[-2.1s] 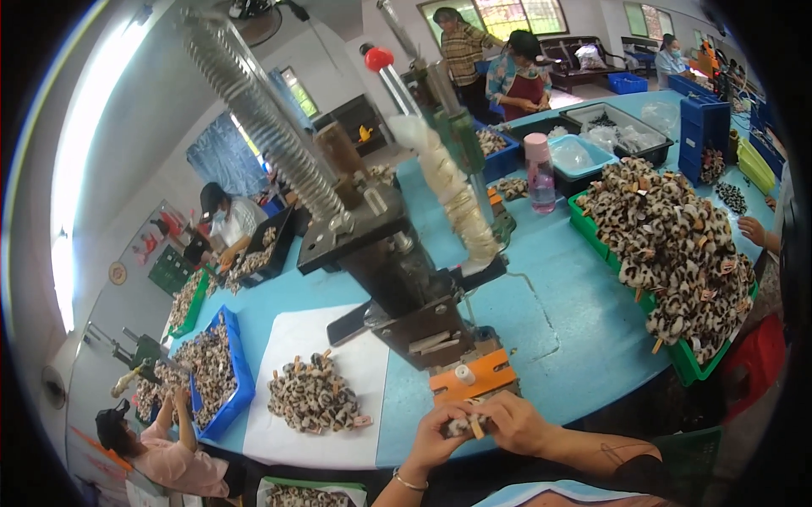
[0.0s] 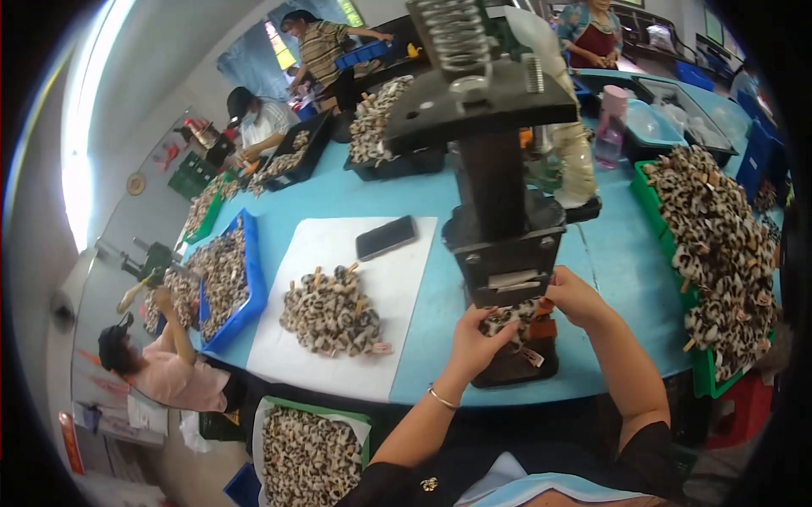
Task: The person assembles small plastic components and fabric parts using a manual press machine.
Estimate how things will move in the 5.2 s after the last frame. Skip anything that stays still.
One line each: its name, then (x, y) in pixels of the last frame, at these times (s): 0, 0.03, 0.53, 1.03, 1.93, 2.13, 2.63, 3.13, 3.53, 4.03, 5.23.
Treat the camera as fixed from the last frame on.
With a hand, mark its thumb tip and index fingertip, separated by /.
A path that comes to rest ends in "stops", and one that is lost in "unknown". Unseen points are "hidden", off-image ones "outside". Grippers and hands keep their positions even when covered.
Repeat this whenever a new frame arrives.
leopard-print plush piece: (510, 323) (510, 325) (509, 335) (515, 324) (512, 319) (514, 325) (504, 346) (524, 376) (516, 372) (521, 375) (516, 339)
left hand: (513, 327)/(501, 317) (514, 327)/(503, 317) (521, 332)/(514, 318) (515, 327)/(505, 311) (515, 327)/(499, 298) (496, 318)/(493, 309) (496, 329)/(504, 319) (513, 367)/(519, 365) (500, 341)/(504, 342) (508, 375)/(509, 375) (496, 318)/(496, 311)
right hand: (527, 291)/(521, 292) (524, 294)/(517, 296) (508, 319)/(504, 305) (606, 88)/(605, 68) (589, 78)/(575, 62) (546, 299)/(546, 285) (515, 334)/(529, 333) (525, 392)/(531, 370) (512, 394)/(520, 374) (518, 395)/(521, 372) (513, 322)/(515, 308)

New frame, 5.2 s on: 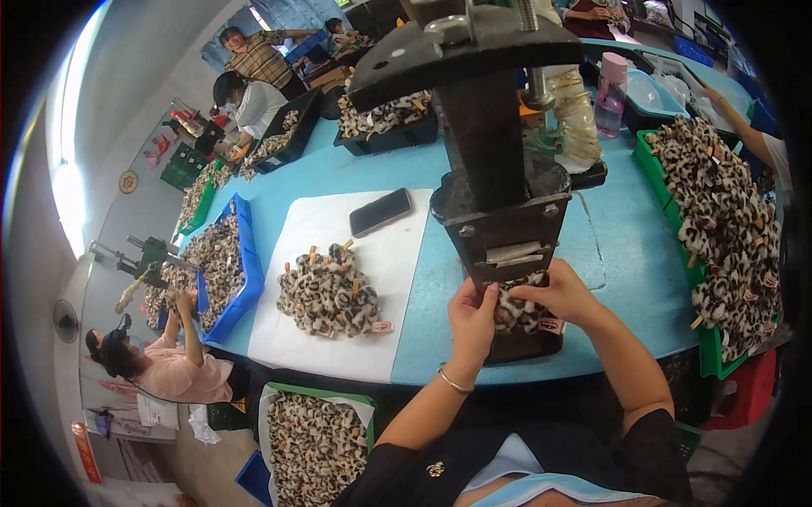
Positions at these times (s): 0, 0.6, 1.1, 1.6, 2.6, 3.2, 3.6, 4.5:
leopard-print plush piece: (518, 308) (514, 308) (518, 303) (517, 302) (526, 283) (522, 286) (511, 298) (352, 297)
tape-wrapped press lever: (571, 95) (571, 95) (571, 95) (571, 95) (578, 72) (559, 74) stops
left hand: (496, 287)/(496, 280) (491, 287)/(497, 287) (511, 300)/(503, 288) (513, 302)/(505, 288) (519, 293)/(507, 273) (513, 293)/(500, 272) (507, 305)/(485, 280) (353, 308)/(346, 287)
right hand: (514, 291)/(516, 276) (518, 283)/(518, 279) (521, 276)/(521, 262) (509, 277)/(510, 269) outside (590, 45)/(562, 38) (512, 290)/(515, 283) (673, 225)/(679, 216)

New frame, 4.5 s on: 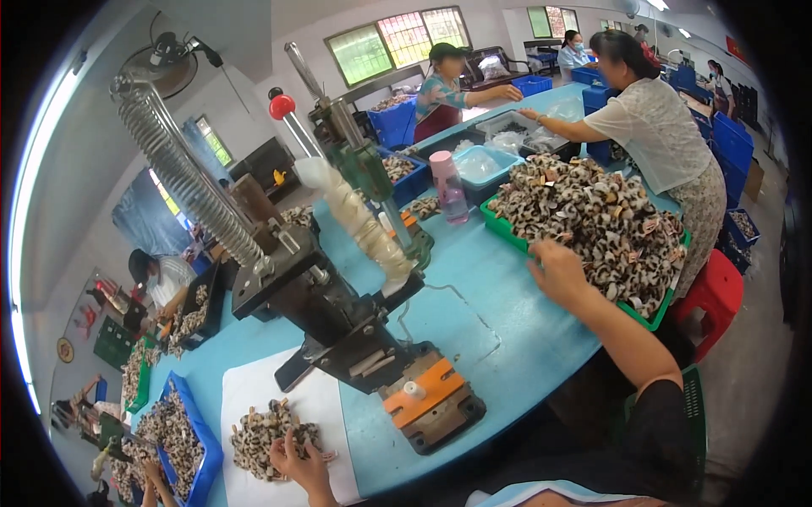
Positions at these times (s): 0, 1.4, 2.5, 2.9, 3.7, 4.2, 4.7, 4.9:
leopard-print plush piece: hidden (458, 405) (448, 434) (426, 403) (431, 405) stops
left hand: (304, 451)/(291, 435) (438, 408)/(441, 394) (440, 446)/(433, 423) (406, 395)/(413, 390) (401, 395)/(404, 396) (429, 393)/(413, 377) (428, 388)/(419, 390) (428, 387)/(420, 385)
right hand: (532, 263)/(533, 253) (479, 398)/(483, 385) (445, 415)/(443, 420) (430, 385)/(432, 376) (430, 379)/(418, 371) (423, 381)/(427, 376) (417, 381)/(417, 376) (414, 379)/(415, 377)

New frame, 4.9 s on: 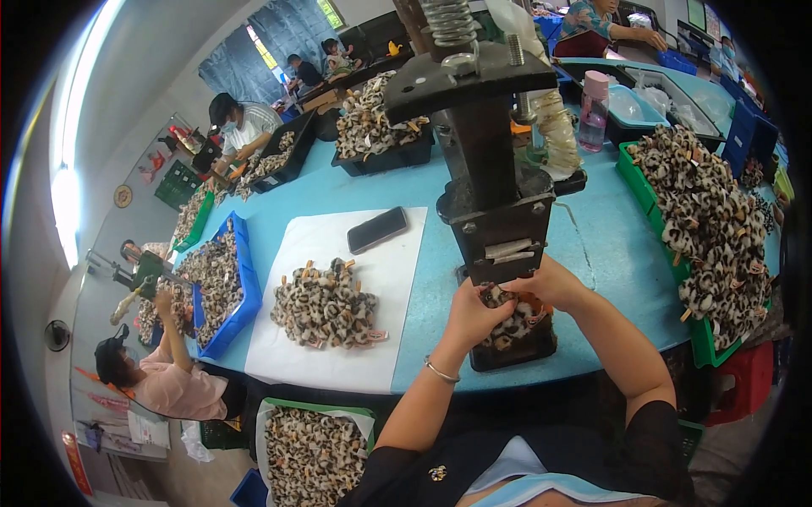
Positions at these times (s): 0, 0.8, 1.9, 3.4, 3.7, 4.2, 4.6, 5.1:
leopard-print plush piece: (513, 317) (511, 314) (507, 311) (488, 347) (485, 343) (499, 344) (508, 318) (516, 319)
left hand: (514, 302)/(504, 295) (517, 301)/(501, 290) (477, 307)/(469, 304) (478, 353)/(478, 328) (480, 346)/(465, 334) (507, 352)/(500, 342) (491, 293)/(486, 284) (498, 301)/(497, 297)
right hand: (504, 287)/(504, 285) (568, 215)/(566, 206) (571, 222)/(561, 216) (494, 361)/(494, 341) (498, 349)/(500, 326) (515, 350)/(515, 337) (507, 302)/(514, 293) (517, 293)/(518, 283)

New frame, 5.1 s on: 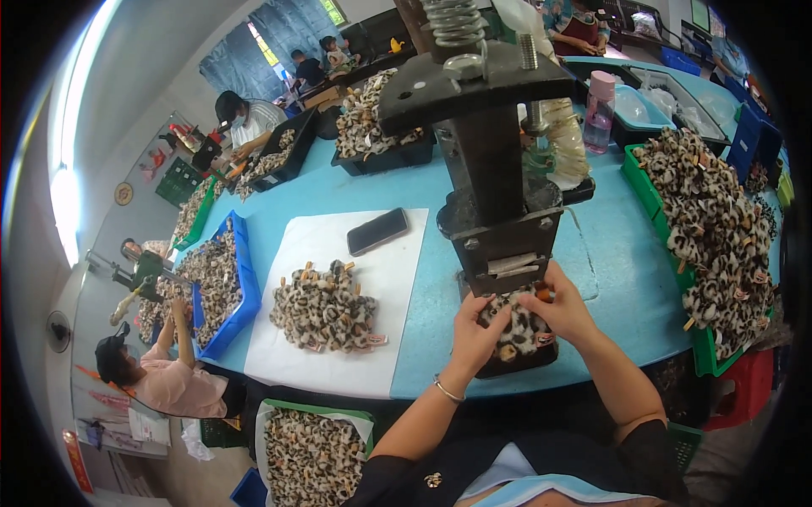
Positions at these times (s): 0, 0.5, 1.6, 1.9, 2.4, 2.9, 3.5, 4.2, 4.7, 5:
leopard-print plush piece: (518, 324) (516, 323) (514, 308) (512, 311) (487, 313) (484, 330) (489, 349) (492, 336) (489, 320) (501, 317)
tape-wrapped press lever: (558, 104) (558, 104) (566, 107) (546, 91) stops
left hand: (500, 306)/(499, 302) (511, 313)/(502, 299) (512, 305)/(502, 288) (494, 309)/(487, 291) (474, 293)/(476, 290) (466, 307)/(460, 298) (474, 338)/(466, 330) (475, 321)/(472, 324) (480, 309)/(478, 303) (487, 301)/(485, 296)
right hand: (519, 298)/(521, 288) (506, 289)/(501, 285) (557, 29)/(548, 18) (587, 175)/(596, 153) (489, 299)/(493, 288) (480, 368)/(485, 337) (483, 379)/(488, 350) (496, 343)/(503, 321) (491, 314)/(501, 295) (501, 304)/(510, 289)

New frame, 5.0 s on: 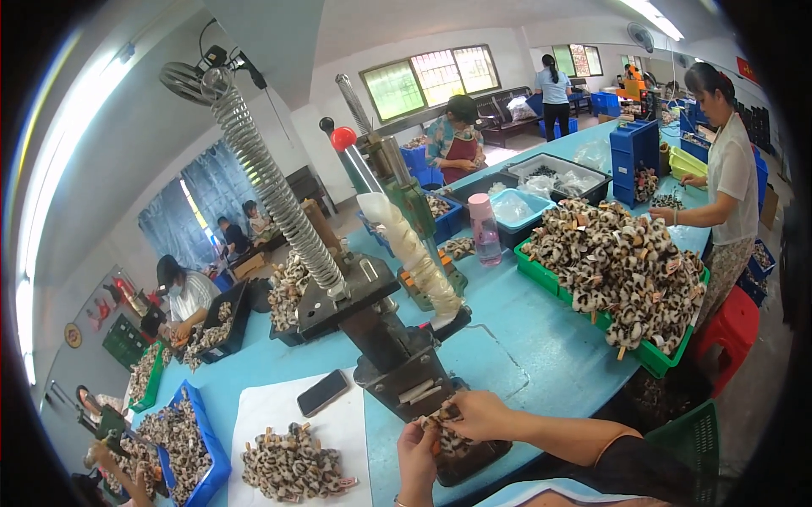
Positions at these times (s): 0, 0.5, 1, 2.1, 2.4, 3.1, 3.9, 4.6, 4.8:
leopard-print plush piece: (449, 432) (461, 431) (464, 427) (462, 419) (461, 417) (437, 466) (448, 481) (318, 460) (320, 468)
tape-wrapped press lever: (411, 253) (411, 253) (411, 253) (441, 360) (425, 254) (418, 268) stops
left hand: (432, 424)/(430, 421) (434, 422)/(432, 425) (453, 430)/(446, 421) (458, 429)/(443, 414) (454, 421)/(427, 407) (424, 476)/(413, 473) (445, 497)/(441, 497) (326, 467)/(321, 465) (319, 478)/(297, 465)
right hand: (444, 422)/(448, 408) (456, 418)/(452, 413) (460, 409)/(458, 400) (536, 276)/(540, 308) (458, 204)/(441, 205) (459, 447)/(450, 445) (469, 477)/(463, 479) (490, 456)/(485, 444) (551, 376)/(549, 366)

